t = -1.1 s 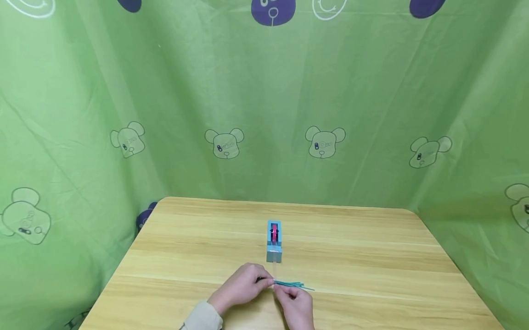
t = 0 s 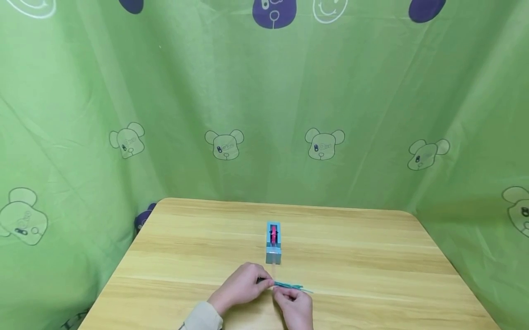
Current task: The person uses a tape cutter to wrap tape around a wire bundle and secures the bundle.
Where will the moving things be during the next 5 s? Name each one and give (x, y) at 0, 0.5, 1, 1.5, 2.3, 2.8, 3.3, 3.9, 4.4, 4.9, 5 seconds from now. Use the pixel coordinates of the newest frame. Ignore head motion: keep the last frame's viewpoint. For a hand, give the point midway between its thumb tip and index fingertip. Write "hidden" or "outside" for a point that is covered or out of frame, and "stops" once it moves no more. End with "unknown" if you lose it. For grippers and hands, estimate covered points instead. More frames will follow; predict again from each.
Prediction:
right hand: (286, 286) (284, 291) (283, 294) (284, 295) (288, 281) (291, 265) (293, 257) (293, 261) (288, 269) (288, 273) (288, 275)

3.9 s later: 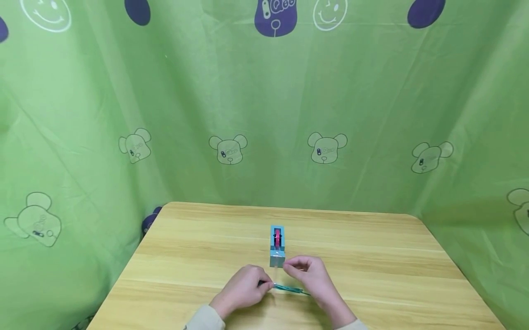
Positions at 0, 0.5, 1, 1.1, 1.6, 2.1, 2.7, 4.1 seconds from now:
right hand: (296, 263) (291, 271) (292, 276) (292, 278) (289, 286) stops

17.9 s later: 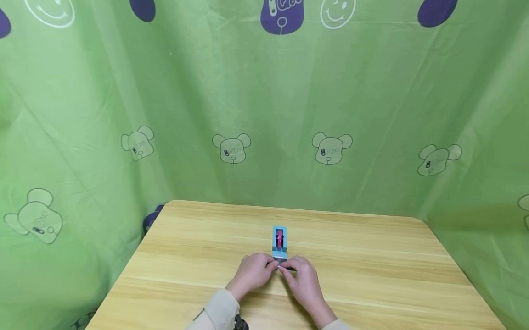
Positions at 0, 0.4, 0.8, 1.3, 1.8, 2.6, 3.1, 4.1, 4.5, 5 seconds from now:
left hand: (289, 266) (290, 265) (291, 263) (292, 262) (292, 261) (292, 260) (287, 252) stops

